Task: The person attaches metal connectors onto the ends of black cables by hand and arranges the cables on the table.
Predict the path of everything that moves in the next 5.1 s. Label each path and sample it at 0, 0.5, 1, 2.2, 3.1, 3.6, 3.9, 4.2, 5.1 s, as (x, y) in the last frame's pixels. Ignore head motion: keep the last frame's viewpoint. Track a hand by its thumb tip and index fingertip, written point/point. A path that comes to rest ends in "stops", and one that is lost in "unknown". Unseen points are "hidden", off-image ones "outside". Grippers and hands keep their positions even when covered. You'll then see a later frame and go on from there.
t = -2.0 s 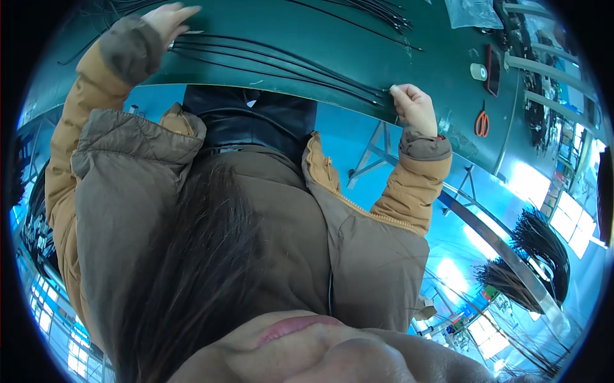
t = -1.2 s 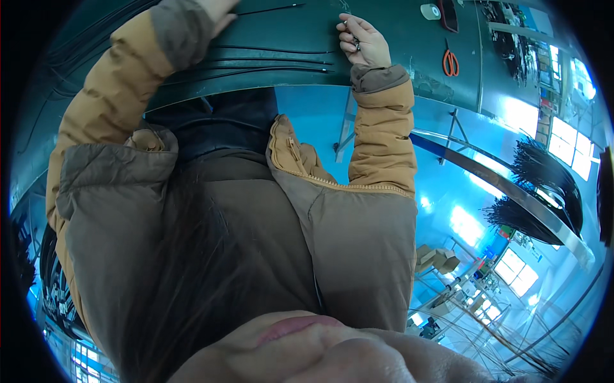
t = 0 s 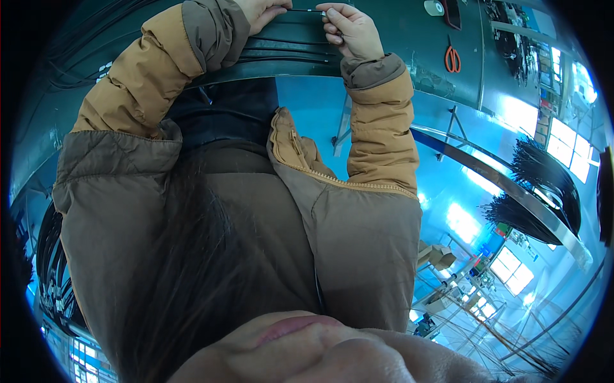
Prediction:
black cable: (299, 11) (299, 12) (304, 5) (294, 18) (304, 10) (255, 16) (212, 20) (209, 47) (290, 47)
handful of small metal connectors: (342, 37) (337, 35) (330, 33) hidden hidden hidden hidden hidden hidden
left hand: (280, 11)/(284, 8) (276, 14)/(281, 10) (291, 8)/(293, 3) (296, 20)/(298, 13) (302, 12)/(302, 4) (202, 12)/(200, 8) (131, 28)/(129, 27) (109, 60)/(111, 55) (267, 24)/(270, 16)
right hand: (326, 9)/(316, 9) (319, 9)/(312, 7) (324, 7)/(310, 6) (304, 12)/(298, 6) (316, 10)/(311, 16) (339, 27)/(338, 27) (348, 34)/(347, 35) (346, 50)/(345, 48) (357, 27)/(352, 29)

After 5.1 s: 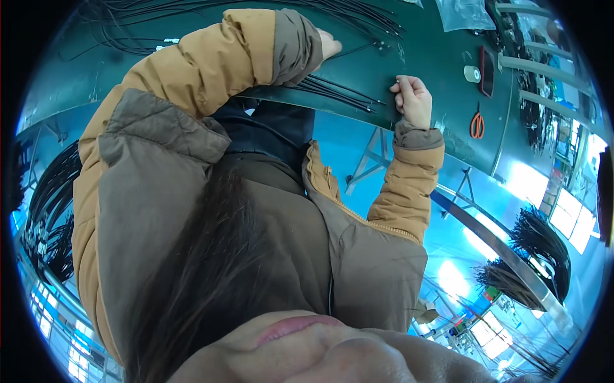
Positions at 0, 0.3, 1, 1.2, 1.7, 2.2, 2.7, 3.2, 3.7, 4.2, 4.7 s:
black cable: (350, 51) (370, 37) (375, 51) (376, 53) (378, 54) (373, 51) (374, 55) (374, 58) (374, 56) (383, 61) (326, 49)
left hand: (318, 53)/(323, 45) (346, 52)/(351, 43) (363, 51)/(364, 47) (363, 53)/(364, 49) (364, 54)/(365, 50) (368, 57)/(367, 51) (367, 56)/(363, 52) (366, 59)/(362, 54) (366, 57)/(359, 52) (374, 63)/(378, 54) (294, 43)/(293, 38)
right hand: (398, 75)/(393, 76) (396, 66)/(391, 62) (392, 58)/(385, 53) (394, 57)/(390, 55) (395, 57)/(392, 58) (382, 52)/(376, 61) (389, 66)/(388, 59) (394, 57)/(392, 57) (395, 57)/(390, 62) (392, 60)/(386, 66) (386, 70)/(382, 72)

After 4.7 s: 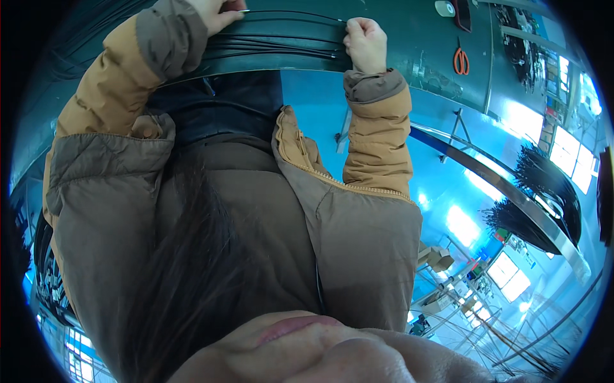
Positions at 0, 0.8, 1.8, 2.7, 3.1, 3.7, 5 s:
black cable: (278, 11) (211, 18) (211, 35) (217, 41) (217, 41) (217, 41) hidden
black cable: hidden hidden hidden hidden outside outside (323, 1)
handful of small metal connectors: hidden hidden hidden hidden hidden outside (354, 29)
left hand: (240, 13)/(238, 9) (124, 36)/(125, 32) (117, 47)/(115, 44) (145, 10)/outside (150, 12)/outside outside outside
right hand: (349, 19)/(346, 22) (350, 27)/(347, 31) (350, 36)/(353, 38) (300, 28)/(310, 28) (298, 4)/outside outside (356, 1)/(348, 2)

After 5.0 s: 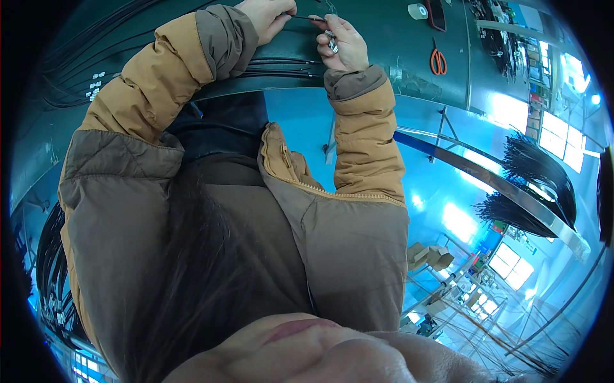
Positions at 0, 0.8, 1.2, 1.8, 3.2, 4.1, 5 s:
black cable: (300, 17) (300, 17) (299, 17) (303, 18) (297, 25) (179, 59) (264, 45)
black cable: hidden hidden hidden hidden hidden (190, 14) (265, 3)
left hand: (285, 17)/(288, 13) (282, 18)/(287, 14) (281, 17)/(286, 13) (290, 16)/(288, 13) (284, 23)/(284, 19) (101, 81)/(103, 72) (238, 13)/(239, 5)
right hand: (332, 15)/(325, 16) (329, 15)/(322, 20) (332, 14)/(324, 21) (322, 20)/(312, 16) (310, 21)/(307, 23) (330, 56)/(332, 59) (328, 17)/(314, 18)

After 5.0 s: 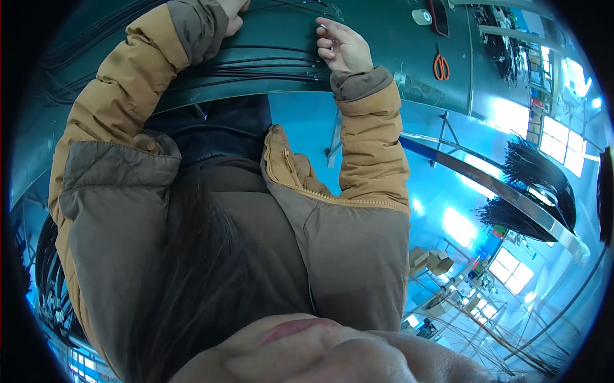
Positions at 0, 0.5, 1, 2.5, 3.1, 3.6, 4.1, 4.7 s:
black cable: (269, 6) (291, 12) (302, 17) (304, 25) stops
left hand: (241, 16)/(242, 7) (277, 14)/(277, 10) (285, 22)/(288, 16) (292, 27)/(290, 23) (289, 25)/(286, 23) (289, 27)/(286, 24) (294, 27)/(296, 22) (299, 32)/(298, 27)
right hand: (332, 20)/(318, 21) (326, 22)/(326, 20) (323, 18)/(319, 17) (326, 22)/(319, 19) (327, 23)/(317, 21) (321, 22)/(312, 23) (314, 23)/(312, 29) (308, 26)/(311, 28)

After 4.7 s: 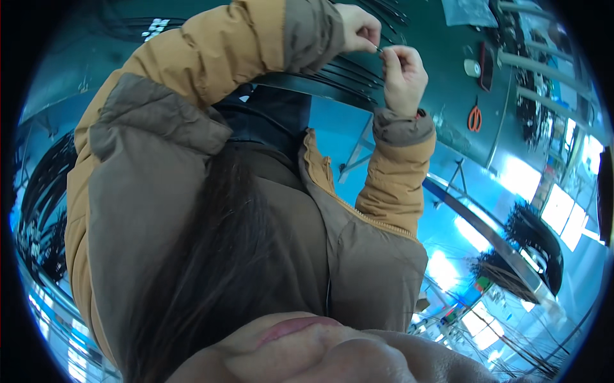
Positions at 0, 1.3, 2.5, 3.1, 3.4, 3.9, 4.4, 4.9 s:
black cable: (379, 50) (344, 61) (344, 61) (344, 61) (344, 61) (344, 61) (344, 61) hidden
black cable: hidden (344, 8) (366, 38) (384, 52) (380, 45) (381, 41) hidden hidden
left hand: (368, 49)/(368, 44) outside (347, 28)/(351, 24) (366, 48)/(366, 43) (366, 40)/(365, 36) (360, 36)/(361, 33) stops
right hand: (379, 47)/(380, 50) (410, 68)/(410, 60) (394, 48)/(389, 43) (440, 61)/(417, 44) (414, 37)/(401, 33) (385, 48)/(390, 45) (396, 38)/(391, 35) (398, 42)/(395, 40)

